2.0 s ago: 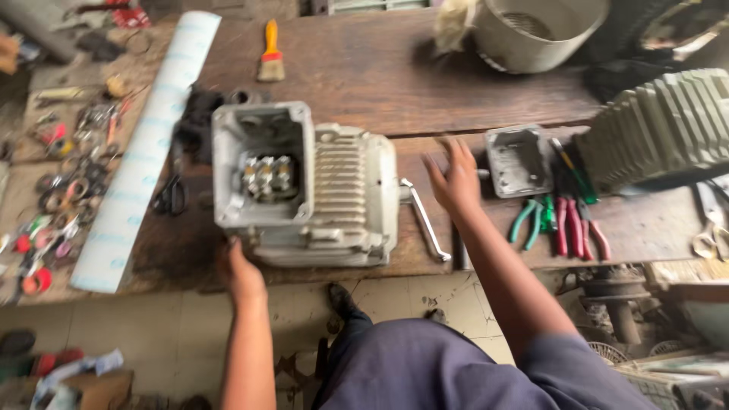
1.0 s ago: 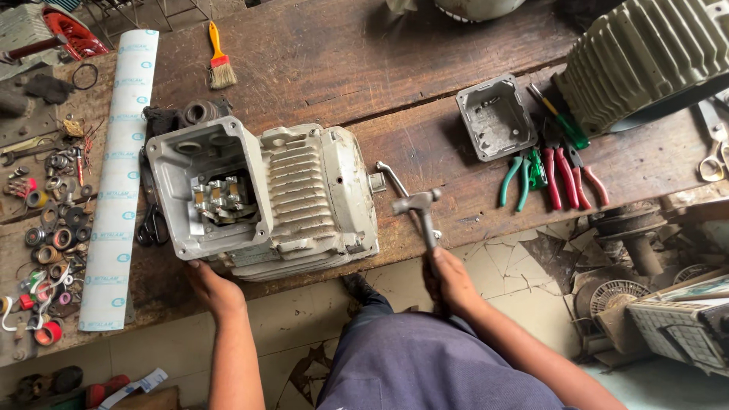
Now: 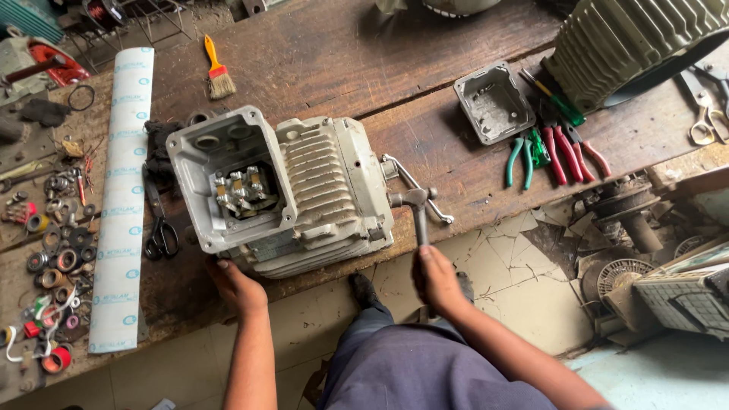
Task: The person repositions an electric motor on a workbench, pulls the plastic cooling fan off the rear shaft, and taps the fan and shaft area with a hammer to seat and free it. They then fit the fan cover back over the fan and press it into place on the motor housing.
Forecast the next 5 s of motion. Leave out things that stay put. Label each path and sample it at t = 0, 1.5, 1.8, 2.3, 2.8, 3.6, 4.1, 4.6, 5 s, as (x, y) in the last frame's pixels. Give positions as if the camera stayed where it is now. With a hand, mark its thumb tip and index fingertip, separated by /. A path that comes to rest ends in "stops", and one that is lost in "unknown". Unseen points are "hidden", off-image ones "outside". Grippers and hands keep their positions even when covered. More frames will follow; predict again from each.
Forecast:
grey finned electric motor with open terminal box: (289, 195) (283, 191) (282, 192) (280, 196) (278, 199) (280, 202) (280, 203) (286, 198) (318, 185)
metal ball-peen hammer: (421, 231) (466, 216) (443, 173) (419, 178) (421, 175) (421, 180) (427, 174) (462, 175) (444, 173)
left hand: (218, 255)/(202, 243) (211, 253)/(195, 242) (211, 255)/(198, 245) (209, 263)/(199, 252) (207, 266)/(197, 258) (210, 271)/(200, 258) (209, 271)/(204, 261) (216, 259)/(208, 247) (206, 224)/(209, 213)
right hand: (436, 248)/(429, 258) (460, 236)/(449, 245) (442, 196)/(431, 207) (418, 198)/(410, 211) (423, 192)/(421, 207) (417, 200)/(415, 216) (422, 200)/(419, 209) (462, 198)/(477, 194) (448, 182)/(456, 164)

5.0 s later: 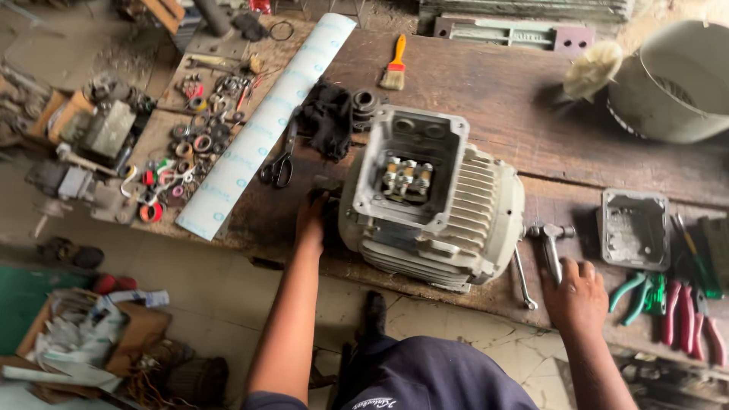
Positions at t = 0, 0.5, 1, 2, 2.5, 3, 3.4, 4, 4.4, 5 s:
grey finned electric motor with open terminal box: (433, 205) (443, 192) (430, 202) (425, 204) stops
metal ball-peen hammer: (554, 262) (555, 246) (556, 230) stops
left hand: (329, 183)/(331, 174) (323, 168)/(321, 149) (331, 166)/(328, 152) (326, 185)/(326, 161) (326, 188)/(325, 165) (326, 186)/(326, 162) (325, 161)/(321, 168) (326, 175)/(327, 167) (324, 164)/(329, 178) (430, 318)/(453, 300)
right hand: (543, 270)/(560, 259) (524, 200)/(521, 184) (520, 226)/(520, 207) (513, 238)/(516, 217) (510, 241)/(515, 218) (512, 237)/(513, 220) (522, 215)/(514, 218) (510, 220)/(508, 214) (511, 206)/(504, 213) (480, 385)/(484, 331)

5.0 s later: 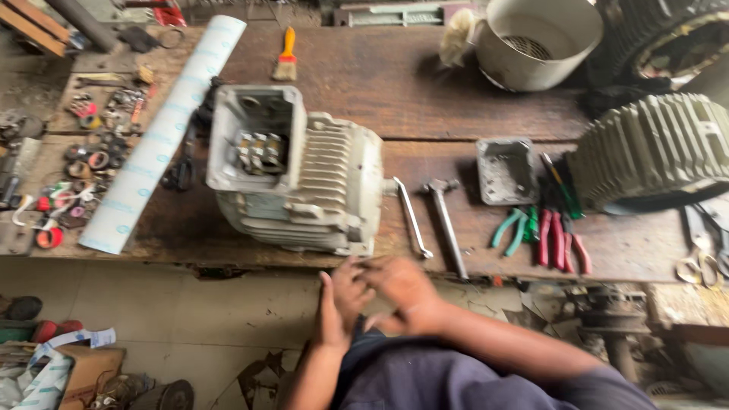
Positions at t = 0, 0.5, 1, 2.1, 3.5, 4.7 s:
grey finned electric motor with open terminal box: (298, 177) (298, 177) (298, 170) (310, 139) (315, 137) (314, 144)
cream plastic cooling fan: (457, 36) (457, 36) (457, 36) (457, 36) (384, 235) (373, 248)
left hand: (325, 277)/(353, 259) (338, 253)/(407, 228) (303, 221)/(243, 230) (242, 147)/(244, 135) (352, 256)/(344, 232) (316, 221)/(334, 224)
right hand: (368, 323)/(364, 275) (407, 237)/(412, 194) (345, 117)/(329, 115) (406, 156)/(420, 138) (421, 233)/(413, 233) (393, 244)/(386, 241)

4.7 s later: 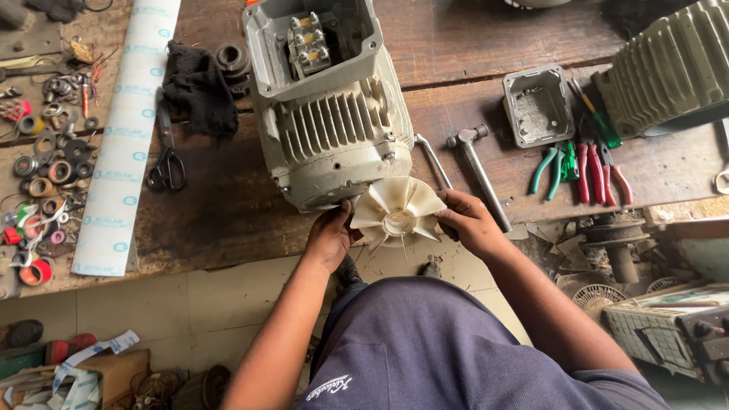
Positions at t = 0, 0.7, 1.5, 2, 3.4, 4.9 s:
grey finned electric motor with open terminal box: (330, 112) (331, 108) (333, 118) (339, 116) (338, 134) (331, 121)
cream plastic cooling fan: (398, 213) (389, 245) (399, 257) (402, 259) (375, 266) (375, 263)
left hand: (345, 200)/(362, 198) (345, 197)/(372, 198) (359, 224)/(378, 221) (362, 226)/(381, 219) (345, 261)/(359, 265) (336, 242)/(358, 246)
right hand: (436, 211)/(428, 209) (431, 229)/(414, 217) (431, 248)/(426, 222) (386, 275)/(419, 229) (355, 262)/(393, 222) (354, 250)/(390, 212)

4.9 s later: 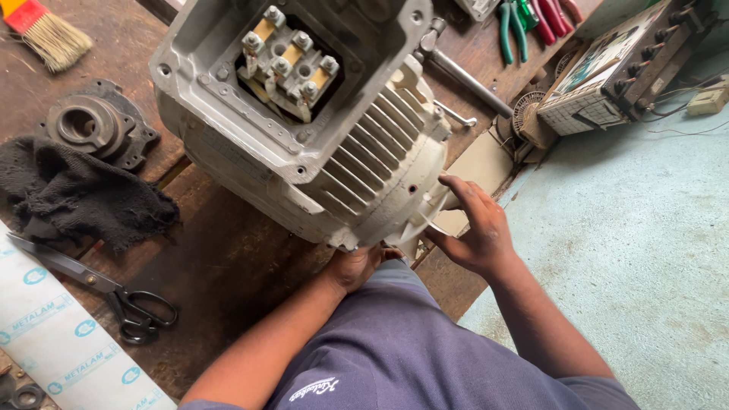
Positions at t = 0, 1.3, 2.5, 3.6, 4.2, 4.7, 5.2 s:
grey finned electric motor with open terminal box: (310, 120) (324, 101) (318, 118) stops
metal ball-peen hammer: (461, 75) (455, 74) (396, 253) (414, 252) (397, 247) (393, 239) (385, 248)
cream plastic cooling fan: (424, 221) (428, 208) (406, 208) stops
left hand: (378, 230)/(394, 217) (402, 229)/(446, 183) (389, 215)/(432, 169) (387, 218)/(428, 167) stops
right hand: (423, 230)/(441, 174) (439, 87)/(458, 60) (396, 258)/(376, 252) (399, 264)/(401, 249) (395, 249)/(401, 229) (388, 241)/(395, 225) (378, 251)/(388, 237)

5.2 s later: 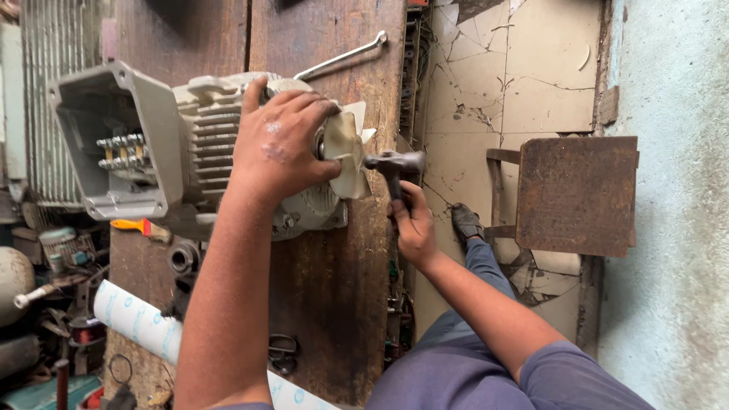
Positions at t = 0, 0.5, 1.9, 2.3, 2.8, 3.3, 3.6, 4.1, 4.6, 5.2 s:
metal ball-peen hammer: (395, 191) (405, 181) (406, 181) (398, 182) (399, 182) (389, 191) (405, 190) (397, 183) (393, 185) (409, 189)
right hand: (393, 198)/(392, 180) (398, 187)/(398, 169) (402, 186)/(404, 169) (392, 188)/(394, 172) (389, 190)/(389, 176) (389, 201)/(390, 185) (399, 200)/(399, 184) (397, 193)/(397, 178) (394, 191)/(395, 177) (403, 202)/(405, 186)

